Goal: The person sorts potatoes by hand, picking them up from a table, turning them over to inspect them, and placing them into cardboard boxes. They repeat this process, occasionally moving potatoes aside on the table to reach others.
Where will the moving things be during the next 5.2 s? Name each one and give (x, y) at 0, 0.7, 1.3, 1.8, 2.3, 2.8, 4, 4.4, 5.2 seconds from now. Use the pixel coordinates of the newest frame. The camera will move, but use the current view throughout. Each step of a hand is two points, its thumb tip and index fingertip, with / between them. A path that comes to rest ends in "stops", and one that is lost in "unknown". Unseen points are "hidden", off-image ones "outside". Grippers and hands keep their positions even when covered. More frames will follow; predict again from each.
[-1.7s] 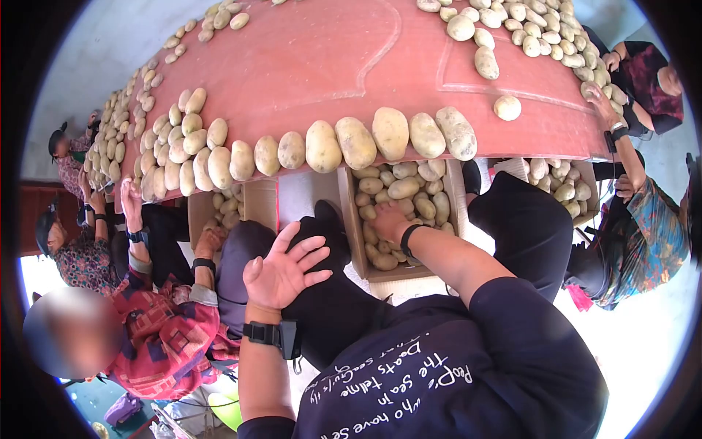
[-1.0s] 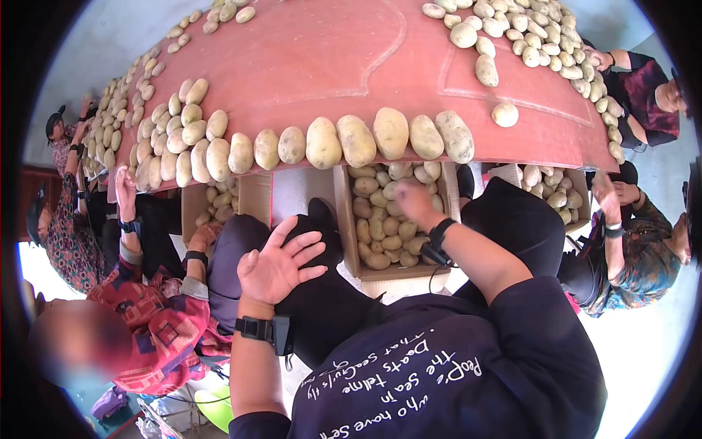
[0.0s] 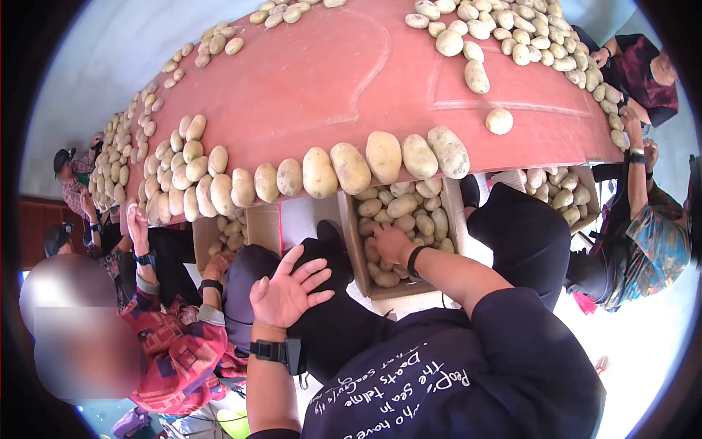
large oblong yellow potato with dark marks: hidden (378, 234) (434, 239) (474, 139) (474, 148) stops
round pale potato: (499, 121) (499, 121) (499, 121) (499, 121) (499, 121) (495, 119) (419, 77) stops
right hand: (379, 248)/(374, 244) (399, 233)/(394, 217) (464, 221)/(426, 199) (481, 150)/(482, 120) (484, 156)/(475, 128) (498, 128)/(498, 111) (404, 227)/(394, 220) (403, 218)/(395, 207) (413, 213)/(419, 196)

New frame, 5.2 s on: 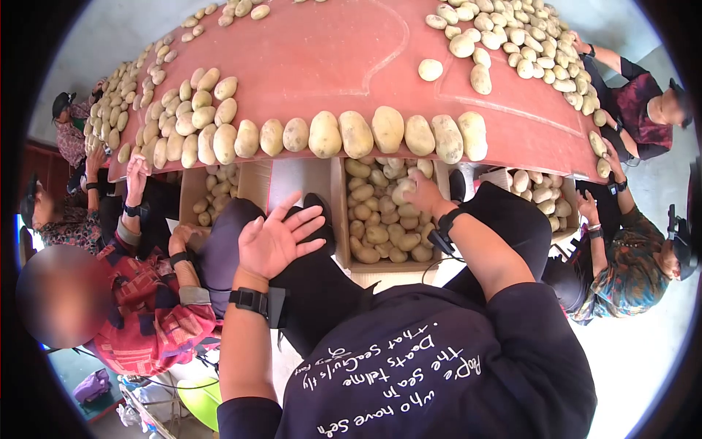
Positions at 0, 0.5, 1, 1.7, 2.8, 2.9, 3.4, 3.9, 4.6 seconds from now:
right hand: (403, 192)/(411, 178) (384, 240)/(377, 234) (367, 253)/(364, 250) (378, 240)/(371, 231) (384, 184)/(385, 179) (383, 194)/(383, 191) (390, 246)/(382, 242) (385, 253)/(382, 244) (392, 256)/(381, 249)

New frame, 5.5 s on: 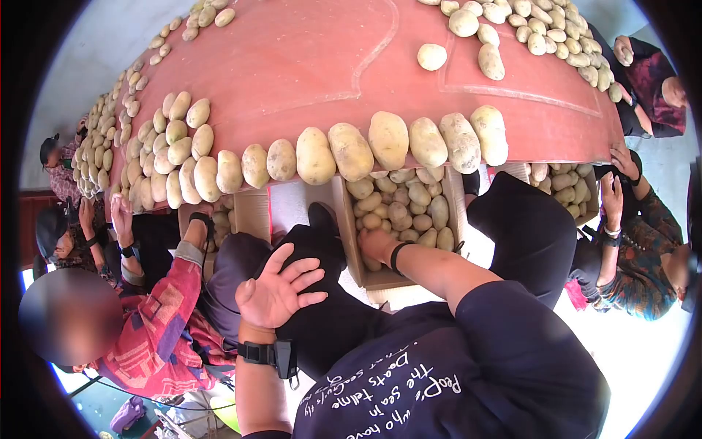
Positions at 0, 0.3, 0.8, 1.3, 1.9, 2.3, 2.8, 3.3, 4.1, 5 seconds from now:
small oval yellow potato: hidden hidden (390, 236) (469, 204) (504, 130) (514, 134) stops
elongated pale potato: hidden hidden hidden hidden hidden hidden hidden hidden (454, 209) (539, 136)
right hand: (368, 244)/(366, 237) (372, 245)/(371, 241) (409, 230)/(396, 225) (511, 216)/(473, 180) (511, 139)/(517, 112) (522, 153)/(522, 139) (435, 211)/(433, 202) (432, 215)/(429, 208) (475, 234)/(465, 195) (548, 148)/(557, 145)

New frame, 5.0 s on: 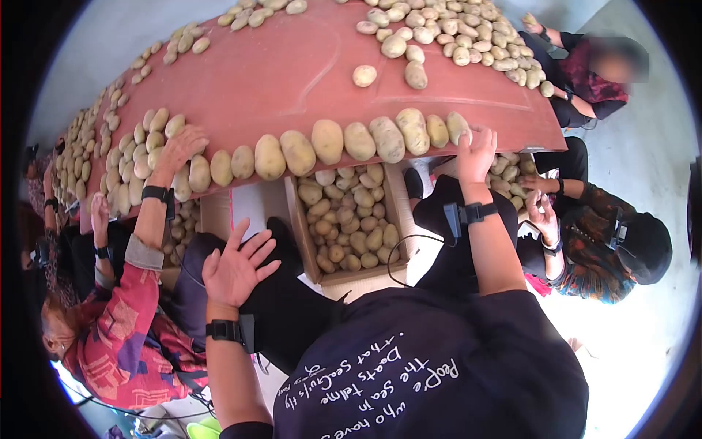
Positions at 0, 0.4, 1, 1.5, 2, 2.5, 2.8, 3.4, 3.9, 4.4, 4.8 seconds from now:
right hand: (462, 134)/(470, 130) (379, 200)/(375, 194) (381, 245)/(369, 236) (382, 248)/(366, 236) (368, 242)/(360, 229) (370, 242)/(373, 240) (375, 251)/(376, 249) (374, 248)/(373, 246) (372, 247)/(370, 243) (368, 240)/(364, 240) (373, 248)/(371, 242)

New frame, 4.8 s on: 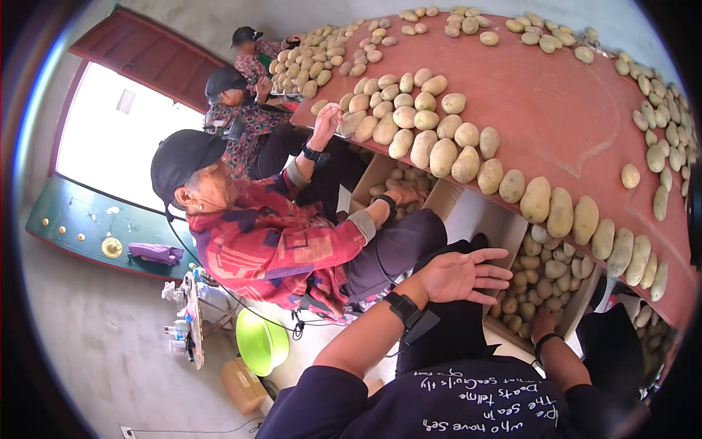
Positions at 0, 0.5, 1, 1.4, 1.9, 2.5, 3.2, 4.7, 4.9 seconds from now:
small smooth yellow potato: hidden hidden hidden hidden hidden (603, 308) (667, 293) stops
right hand: (535, 323)/(537, 318) (533, 321)/(534, 317) (530, 324)/(534, 316) (528, 325)/(533, 318) (532, 323)/(537, 321) (607, 309)/(601, 284) (667, 296)/(673, 285) (552, 328)/(552, 316) (542, 332)/(547, 320)

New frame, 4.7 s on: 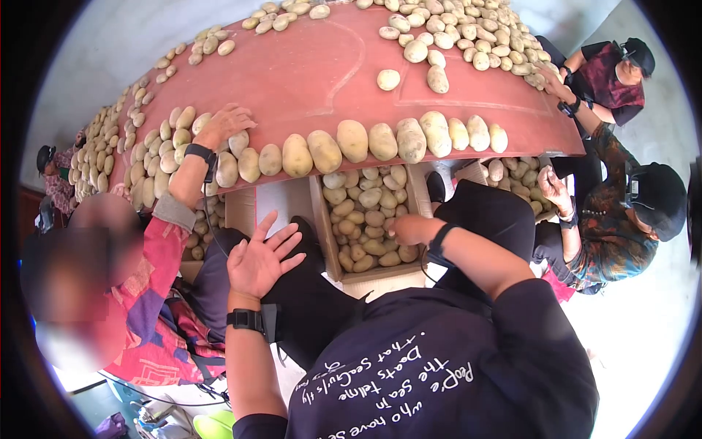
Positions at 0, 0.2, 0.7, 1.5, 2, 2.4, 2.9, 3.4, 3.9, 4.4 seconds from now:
round tan potato: hidden hidden hidden (371, 236) (373, 84) (360, 106) (357, 106) (357, 106) (349, 109) (358, 110)
small round yellowish potato: hidden hidden hidden hidden hidden hidden (377, 92) (388, 111) hidden hidden
right hand: (402, 241)/(395, 233) (402, 250)/(399, 239) (399, 243)/(403, 232) (378, 234)/(372, 230) (373, 95)/(380, 86) (367, 109)/(372, 100) (377, 100)/(376, 95) (388, 102)/(383, 103) (354, 111)/(346, 98) (365, 108)/(359, 97)

